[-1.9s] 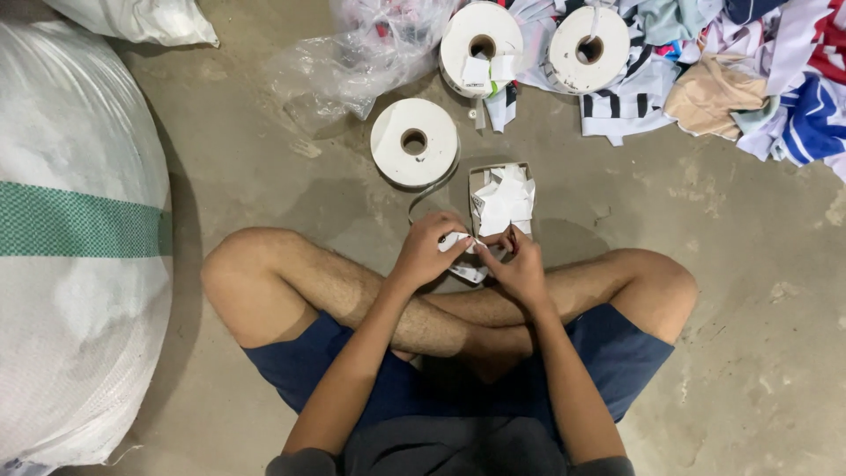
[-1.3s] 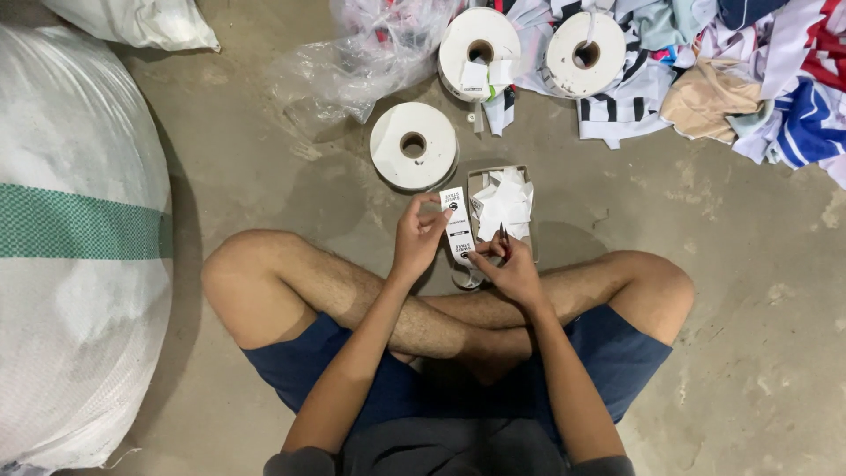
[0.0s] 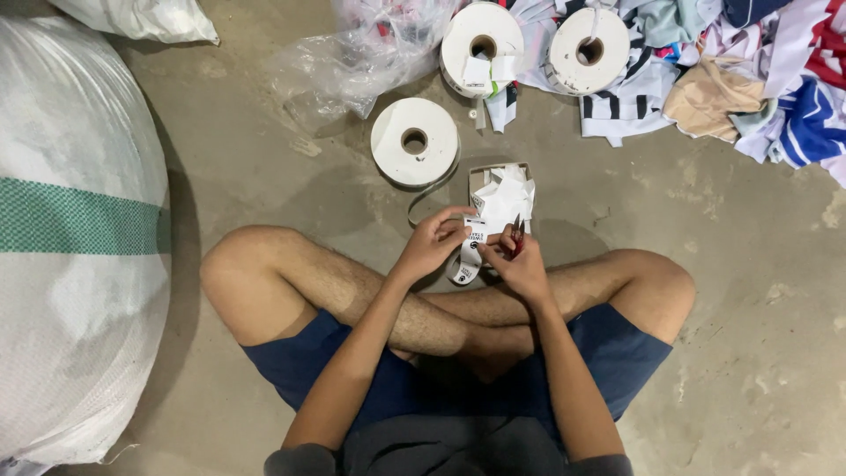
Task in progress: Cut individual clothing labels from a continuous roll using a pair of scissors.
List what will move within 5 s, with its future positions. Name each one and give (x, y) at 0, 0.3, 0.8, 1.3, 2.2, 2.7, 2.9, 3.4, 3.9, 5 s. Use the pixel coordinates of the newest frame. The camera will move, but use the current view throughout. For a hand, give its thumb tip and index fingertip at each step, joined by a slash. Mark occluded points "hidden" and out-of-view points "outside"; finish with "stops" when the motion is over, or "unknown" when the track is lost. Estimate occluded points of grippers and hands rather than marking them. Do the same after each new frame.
red-handled thread snips: (518, 235) (520, 238) (511, 228) (519, 235) (508, 246) (539, 230) (543, 226) (560, 233) (541, 225) (524, 266)
white printed label strip: (471, 246) (471, 244) (471, 244) (473, 254) (472, 249) (485, 243) (496, 234) (501, 251) (490, 256) (477, 259)
left hand: (472, 232)/(474, 209) (478, 242)/(478, 218) (472, 245)/(477, 215) (476, 245)/(480, 229) (473, 242)/(477, 238) (479, 235)/(491, 240) (481, 235)/(487, 244) (480, 243)/(483, 225) (495, 271)/(490, 271) (484, 266)/(498, 228)
right hand: (479, 248)/(509, 253) (479, 246)/(512, 253) (514, 229)/(505, 237) (484, 244)/(488, 240) (479, 247)/(488, 211) (508, 221)/(520, 243) (516, 219)/(524, 240) (562, 230)/(544, 237) (508, 226)/(512, 207) (515, 268)/(505, 260)

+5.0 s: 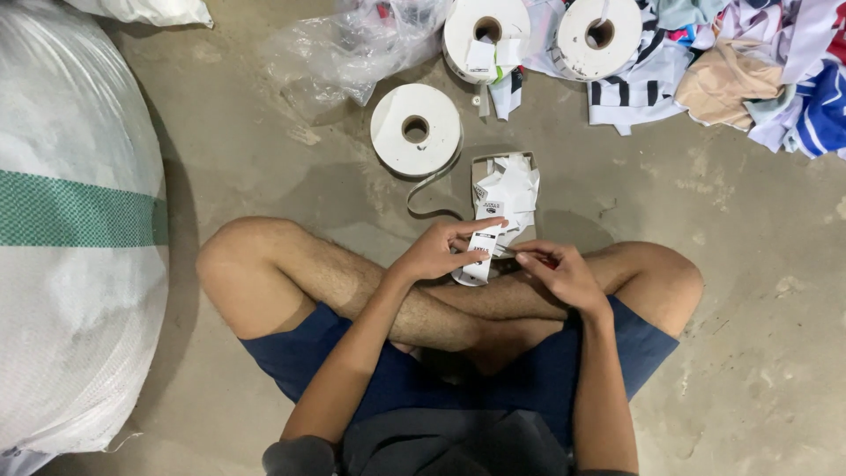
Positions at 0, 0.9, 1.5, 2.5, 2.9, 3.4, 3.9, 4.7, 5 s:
white printed label strip: (481, 249) (489, 255) (489, 255) (490, 255) (491, 256) stops
left hand: (488, 256)/(502, 217) (497, 263)/(516, 227) (497, 265)/(516, 229) (496, 263)/(516, 229) (500, 263)/(520, 229) (498, 267)/(516, 234) stops

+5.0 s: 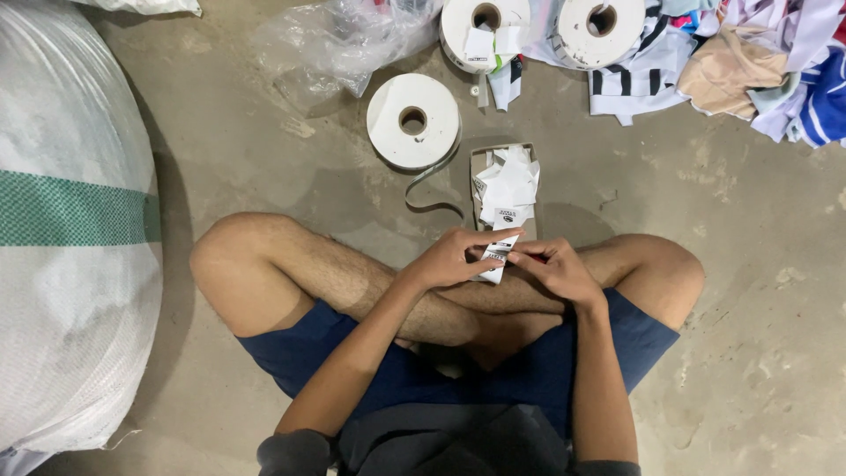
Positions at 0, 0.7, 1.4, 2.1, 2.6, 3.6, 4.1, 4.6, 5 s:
red-handled thread snips: (524, 254) (525, 254) (550, 214) (563, 209) (533, 204) (536, 205) (522, 219) (529, 233) (522, 254)
white printed label strip: (496, 253) (496, 253) (485, 258) (478, 263) (481, 264) (464, 259) (461, 241) (474, 225) (481, 242)
single white clothing label: hidden hidden (496, 217) (522, 212) (508, 221) (509, 215) (517, 203) stops
left hand: (501, 265)/(520, 230) (503, 262)/(522, 226) (506, 252)/(517, 210) (492, 246)/(497, 223) (495, 248)/(484, 224) (473, 275)/(463, 235) (461, 220)/(465, 214) (480, 222)/(471, 179) (466, 225)/(485, 211)
right hand: (507, 259)/(497, 252) (509, 257)/(498, 250) (542, 213)/(523, 232) (536, 206)/(539, 224) (512, 213)/(530, 230) (517, 214)/(526, 214) (519, 212)/(505, 214) (504, 229)/(505, 232) (498, 259)/(496, 263)

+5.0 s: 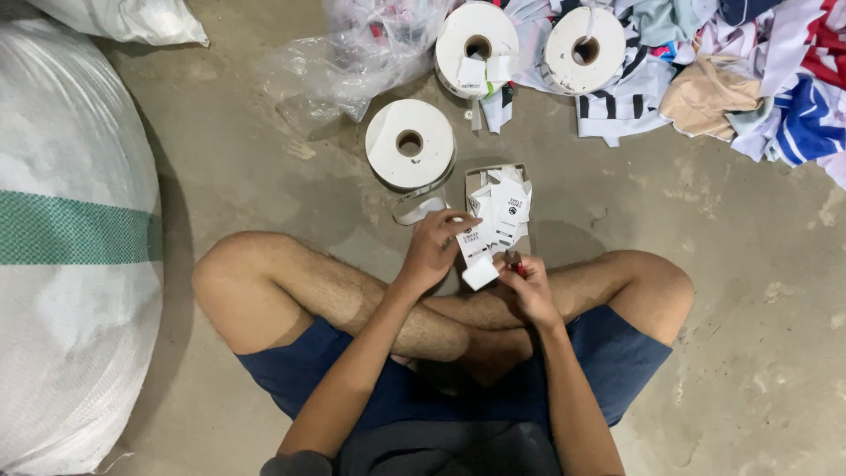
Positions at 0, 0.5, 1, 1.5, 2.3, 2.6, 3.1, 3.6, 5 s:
red-handled thread snips: (516, 263) (505, 260) (496, 260) (499, 252) (487, 264) (498, 254) (505, 246) stops
white printed label strip: (476, 253) (460, 235) (448, 236) (463, 238) (446, 233) (462, 223) (471, 221) (465, 229) (473, 224)
left hand: (462, 236)/(480, 222) (435, 215)/(449, 189) (429, 197)/(435, 182) (457, 217)/(451, 197) (441, 213)/(447, 181) (464, 243)/(475, 195) (469, 240)/(490, 219) (464, 229)/(478, 205) (466, 239)/(486, 212)
right hand: (492, 269)/(491, 273) (486, 263)/(474, 258) (476, 262)/(464, 257) (481, 256)/(469, 247) (468, 266)/(455, 260) (477, 255)/(467, 250) (488, 245)/(472, 238) (481, 252)/(468, 247) (485, 245)/(469, 238)

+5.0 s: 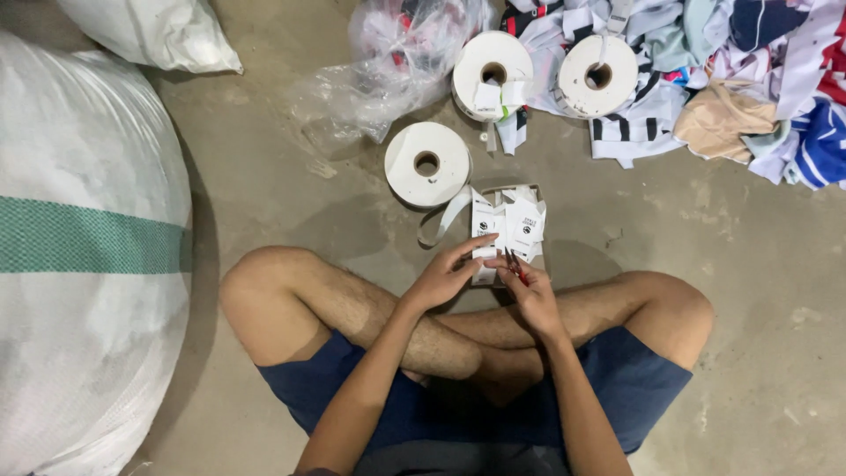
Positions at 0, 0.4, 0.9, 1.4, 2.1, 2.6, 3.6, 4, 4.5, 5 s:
red-handled thread snips: (516, 267) (512, 271) (523, 268) (528, 272) (524, 280) (525, 279) (527, 279) (532, 272) (530, 272) (525, 273)
white printed label strip: (485, 243) (479, 246) (479, 262) (485, 269) (488, 275) (487, 279) (487, 272) (472, 244) (479, 248) (481, 252)
left hand: (479, 258)/(499, 232) (486, 257)/(493, 227) (484, 270)/(498, 234) (491, 281)/(502, 236) (496, 283)/(510, 240) (494, 279)/(509, 242) (490, 277)/(500, 242) (468, 246)/(469, 213) (487, 263)/(492, 232) (491, 262)/(499, 244)
right hand: (497, 264)/(482, 257) (493, 271)/(480, 267) (525, 262)/(505, 265) (520, 273)/(509, 267) (514, 278)/(507, 273) (517, 277)/(512, 274) (520, 280)/(512, 276) (530, 274)/(521, 268) (525, 273)/(518, 268) (521, 274)/(517, 271)

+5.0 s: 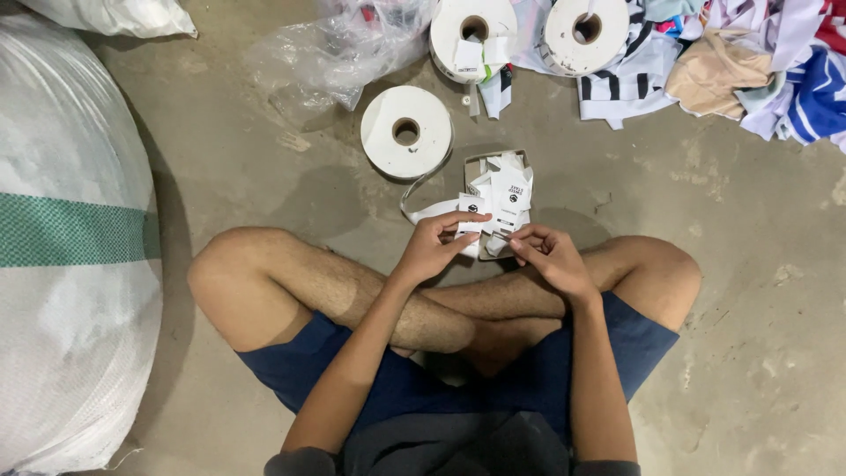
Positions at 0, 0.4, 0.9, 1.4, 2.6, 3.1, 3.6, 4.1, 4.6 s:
white printed label strip: (471, 222) (476, 248) (481, 247) (481, 248) (484, 250) stops
left hand: (481, 233)/(488, 213) (487, 250)/(501, 223) (488, 254)/(500, 221) (486, 255)/(501, 223) (491, 256)/(508, 223) (490, 258)/(504, 226) (489, 260)/(506, 228) stops
right hand: (512, 243)/(508, 240) (507, 248)/(504, 245) (507, 250)/(505, 245) (504, 249)/(502, 244) (501, 251)/(499, 249) stops

